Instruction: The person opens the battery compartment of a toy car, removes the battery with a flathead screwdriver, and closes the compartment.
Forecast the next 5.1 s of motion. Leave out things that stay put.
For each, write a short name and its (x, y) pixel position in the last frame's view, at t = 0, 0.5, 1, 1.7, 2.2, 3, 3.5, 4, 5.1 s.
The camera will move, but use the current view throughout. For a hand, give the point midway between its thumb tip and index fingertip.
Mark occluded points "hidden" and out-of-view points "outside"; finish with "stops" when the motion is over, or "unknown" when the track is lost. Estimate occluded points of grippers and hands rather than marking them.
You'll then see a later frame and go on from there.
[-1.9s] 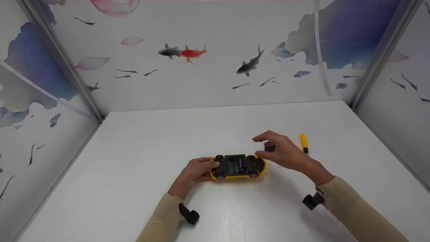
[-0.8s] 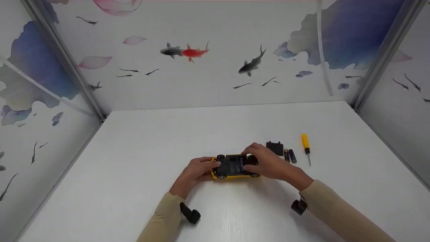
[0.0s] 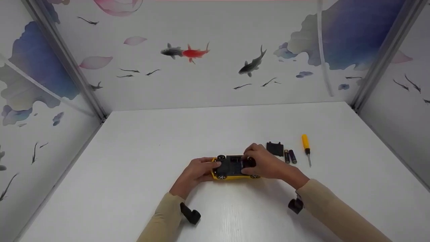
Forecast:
dark blue AA battery: (243, 163) (243, 163) (244, 163) (248, 158) (261, 150) (288, 144) (297, 144) (299, 151) (302, 156)
right hand: (245, 167) (245, 168) (245, 166) (250, 159) (262, 152) (290, 145) (298, 146) (300, 153) (293, 157)

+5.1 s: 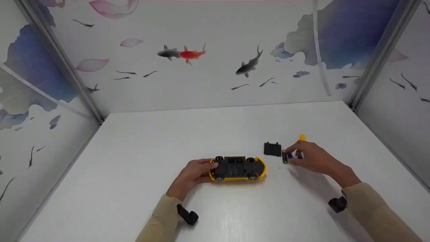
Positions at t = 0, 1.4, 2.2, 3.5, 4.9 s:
yellow toy car: (237, 169) (234, 154) (238, 150) (234, 156) (230, 160)
left hand: (220, 162) (216, 156) (227, 162) (228, 146) (223, 152)
right hand: (290, 157) (259, 161) (254, 144) (248, 147) (272, 140)

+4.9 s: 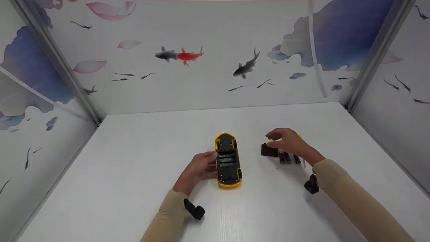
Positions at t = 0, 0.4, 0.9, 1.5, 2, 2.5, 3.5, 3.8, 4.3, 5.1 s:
black battery compartment cover: (269, 150) (269, 150) (268, 150) (265, 146) (260, 143) (251, 141) (231, 151) (228, 155) (228, 158) (227, 158)
right hand: (269, 141) (271, 143) (273, 147) (271, 141) (268, 137) (259, 134) (239, 142) (237, 146) (235, 150) (235, 151)

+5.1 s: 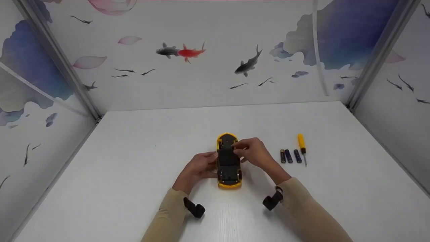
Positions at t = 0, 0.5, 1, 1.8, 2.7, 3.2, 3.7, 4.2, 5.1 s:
yellow toy car: (229, 161) (229, 162) (229, 161) (229, 160) (227, 158) (228, 153) stops
left hand: (223, 154) (223, 154) (223, 153) (223, 152) (222, 151) (220, 145) stops

